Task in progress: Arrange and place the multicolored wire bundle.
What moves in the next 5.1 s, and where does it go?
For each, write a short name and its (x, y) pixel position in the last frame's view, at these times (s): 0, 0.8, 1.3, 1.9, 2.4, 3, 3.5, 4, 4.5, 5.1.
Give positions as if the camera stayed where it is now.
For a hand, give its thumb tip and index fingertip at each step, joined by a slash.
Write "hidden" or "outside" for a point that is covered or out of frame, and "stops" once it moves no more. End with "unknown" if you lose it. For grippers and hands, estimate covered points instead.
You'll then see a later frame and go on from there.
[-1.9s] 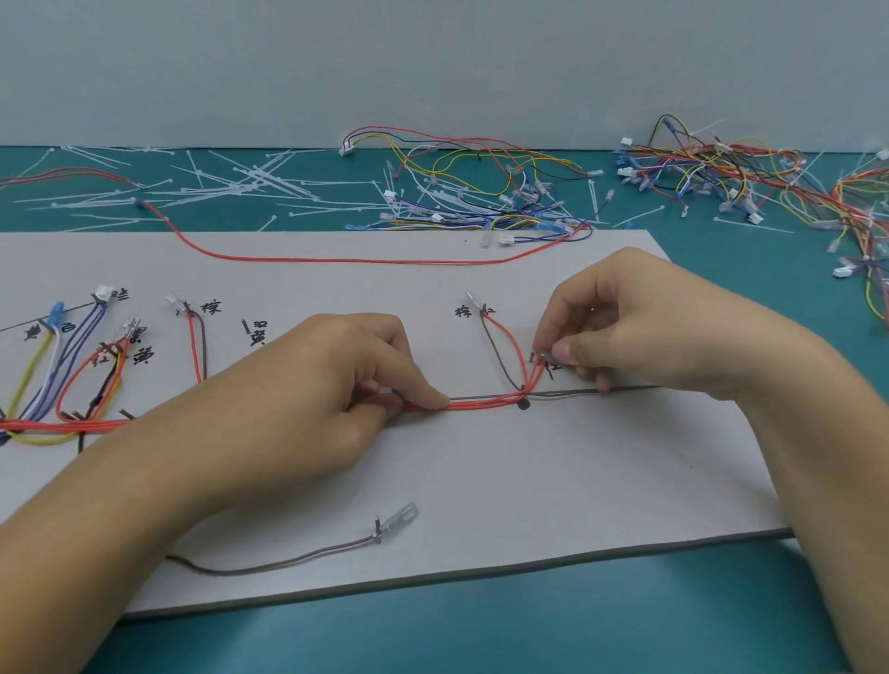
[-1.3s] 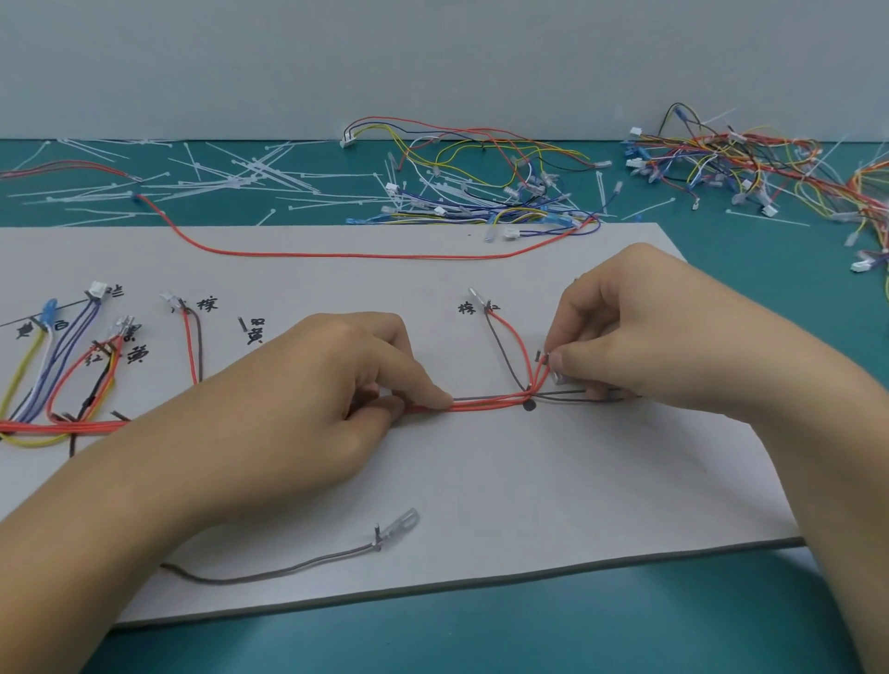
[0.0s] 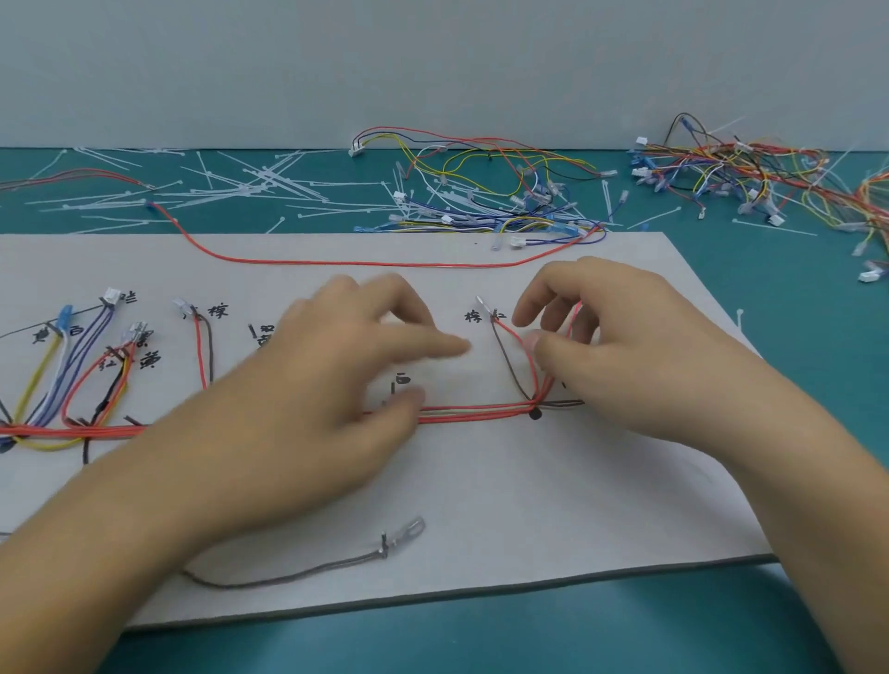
multicolored wire harness: (451, 414) (416, 416) (354, 422) (380, 420) (370, 423) (420, 398) (416, 401) (409, 405) (372, 387) (391, 398)
left hand: (412, 387)/(473, 344) (378, 408)/(383, 430) (529, 403)/(534, 413) unknown
right hand: (530, 331)/(521, 329) (552, 388)/(529, 406) (689, 365)/(648, 373) (512, 380)/(515, 387) (422, 429)/(403, 415) (483, 383)/(481, 398) (486, 389)/(480, 400) (484, 377)/(471, 382) (362, 409)/(360, 403) (433, 380)/(441, 379)

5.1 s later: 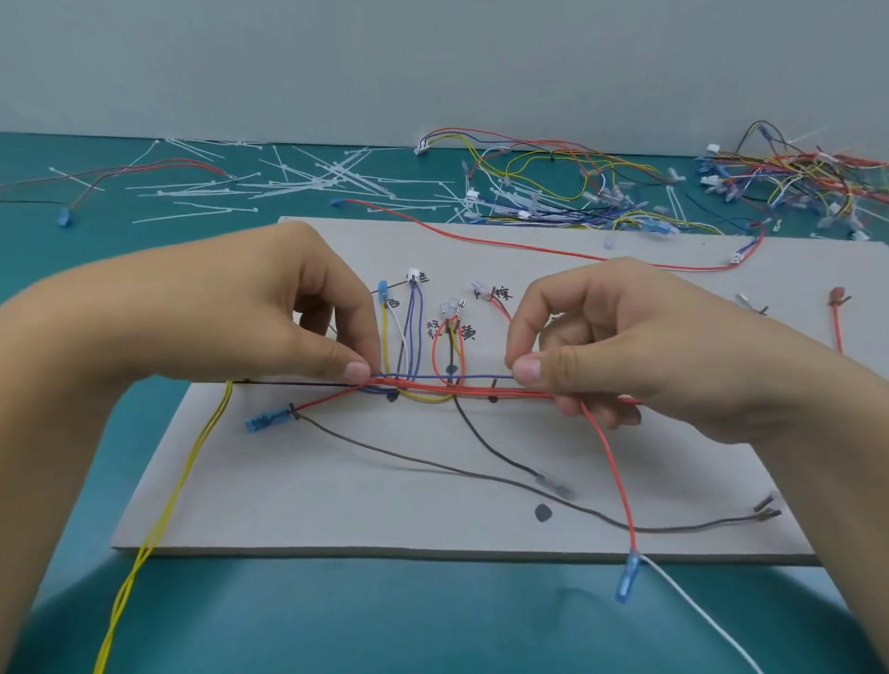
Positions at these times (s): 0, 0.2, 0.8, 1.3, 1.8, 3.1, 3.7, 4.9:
multicolored wire harness: (479, 389) (478, 390) (483, 390) (488, 392) (487, 392) (487, 392) (488, 392) (349, 377)
left hand: (377, 369)/(385, 366) (394, 381)/(394, 367) (401, 382)/(402, 375) (400, 383)/(387, 344) (410, 390)/(382, 273) (307, 272)/(323, 265) (311, 307)/(325, 294) (327, 321)/(325, 310)
right hand: (521, 375)/(527, 375) (524, 379)/(531, 376) (533, 296)/(525, 300) (432, 243)/(452, 259) (404, 266)/(429, 271) (405, 257)/(423, 264) (407, 256)/(422, 266) (378, 364)/(361, 324)

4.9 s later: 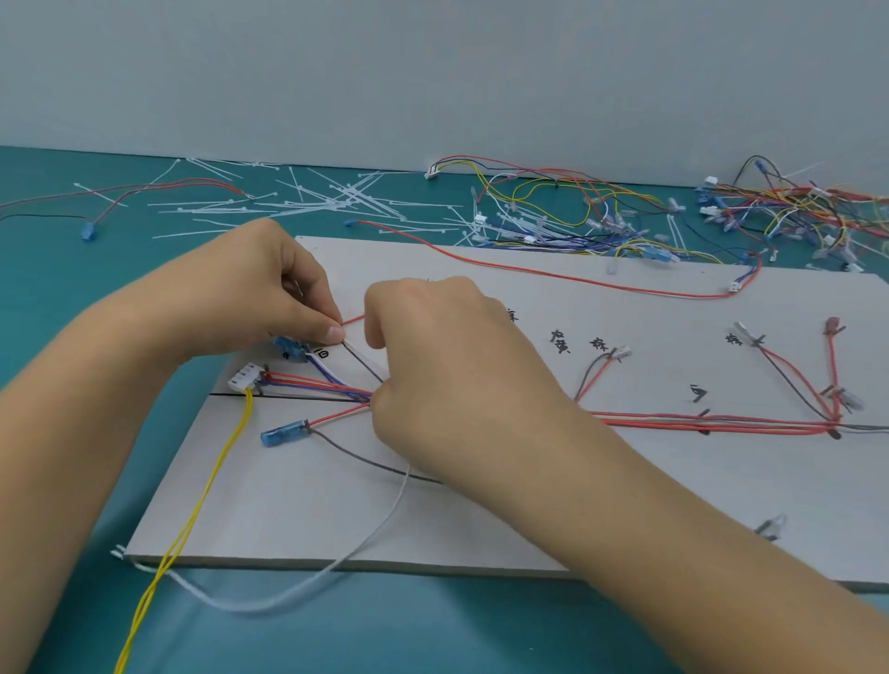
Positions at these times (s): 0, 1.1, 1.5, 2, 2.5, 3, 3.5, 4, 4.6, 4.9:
multicolored wire harness: (361, 393) (463, 409) (500, 412) (501, 411) (500, 410) (504, 411) (505, 410) (503, 410) (417, 413) (403, 403)
left hand: (341, 338)/(339, 328) (419, 408)/(413, 389) (424, 401)/(421, 392) (450, 403)/(428, 384) (461, 410)/(469, 406) (458, 412)/(467, 404) (463, 410)/(468, 404) (460, 397)/(462, 404) (349, 414)/(364, 404) (372, 410)/(378, 389)
right hand: (391, 382)/(376, 343) (505, 445)/(494, 451) (590, 429)/(589, 440) (618, 412)/(626, 416) (672, 405)/(682, 406) (701, 416)/(720, 404) (702, 410)/(700, 416) (702, 404)/(709, 423) (598, 402)/(604, 411) (549, 395)/(565, 405)

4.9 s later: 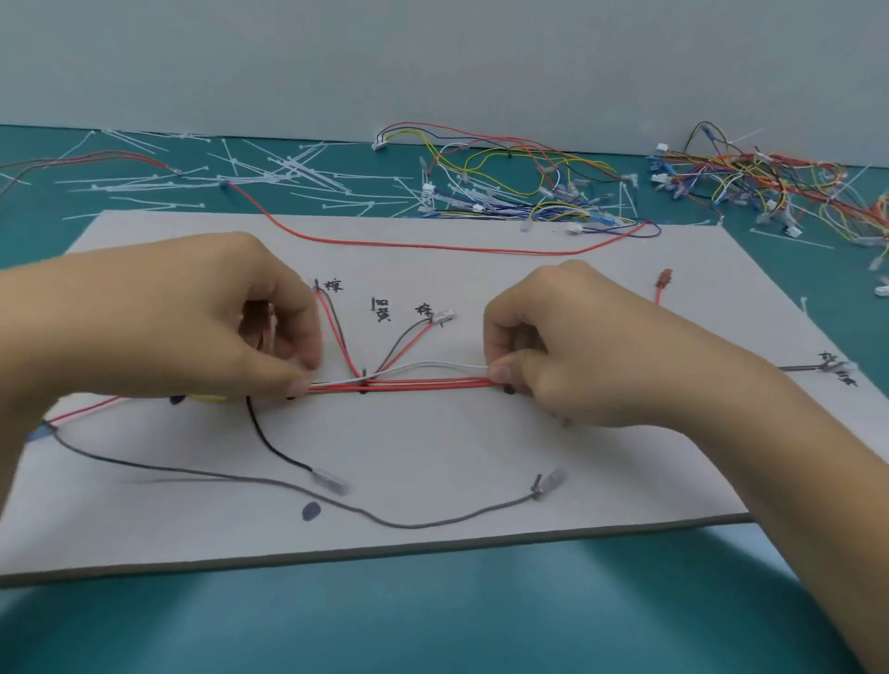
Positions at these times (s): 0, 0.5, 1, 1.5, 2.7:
multicolored wire harness: (340, 385) (369, 384) (423, 385) (244, 386) (244, 385)
left hand: (301, 394)/(313, 372) (345, 385)/(366, 377) (454, 427)/(490, 368) (480, 449)/(509, 382) (489, 446)/(523, 395)
right hand: (497, 368)/(512, 377) (549, 365)/(545, 381) (547, 368)/(549, 380) (519, 343)/(528, 342) (528, 359)/(507, 342)

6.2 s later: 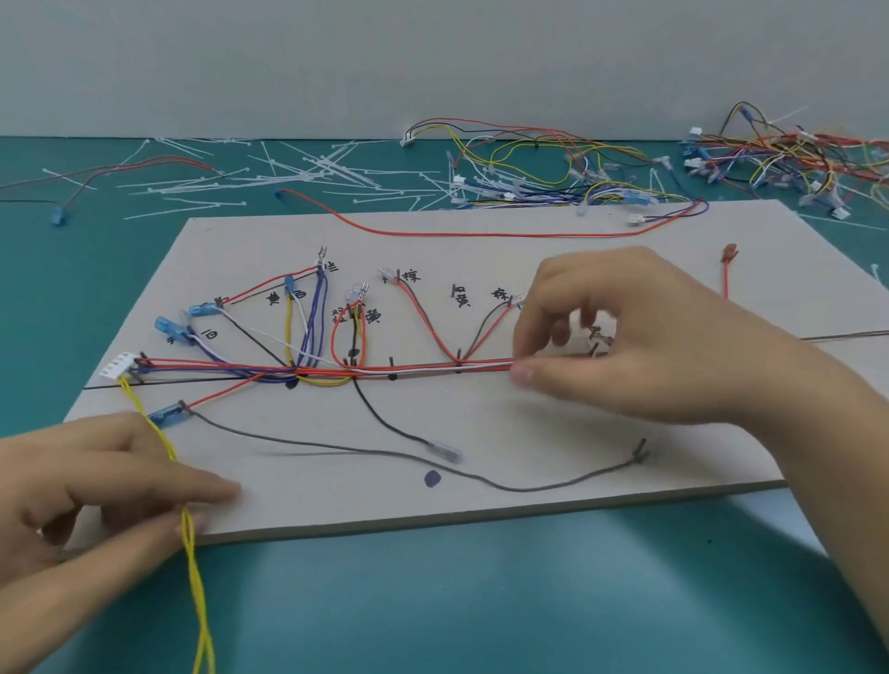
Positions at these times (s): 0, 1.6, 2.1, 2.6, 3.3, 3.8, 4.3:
multicolored wire harness: hidden (439, 365) (391, 370) (415, 372) (418, 363) (392, 402) (393, 372)
right hand: (513, 391)/(525, 382) (456, 459)/(469, 469) (512, 314)/(498, 341) (527, 621)/(514, 651) (393, 469)/(352, 424) (390, 424)/(430, 418) (515, 255)/(507, 307)

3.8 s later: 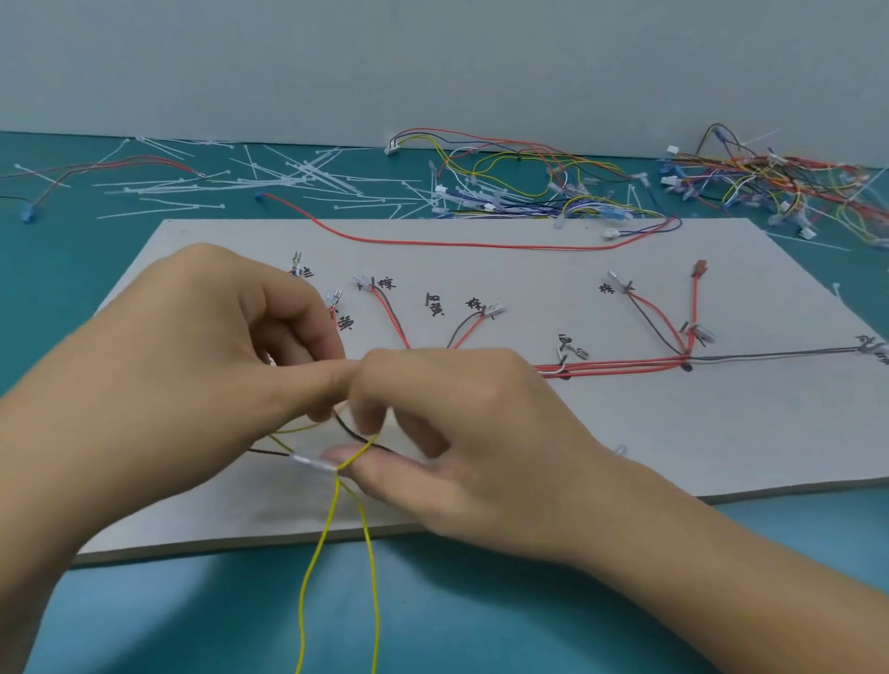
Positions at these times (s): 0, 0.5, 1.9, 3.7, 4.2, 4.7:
multicolored wire harness: (354, 410) (358, 380) (358, 380) (361, 377) (360, 378) (368, 378)
left hand: (357, 379)/(346, 360) (270, 392)/(282, 352) (228, 289)/(244, 287) unknown
right hand: (350, 433)/(391, 427) (481, 266)/(472, 318) (549, 198)/(516, 233) (520, 254)/(501, 262) (525, 264)/(503, 251) (557, 322)/(514, 331)

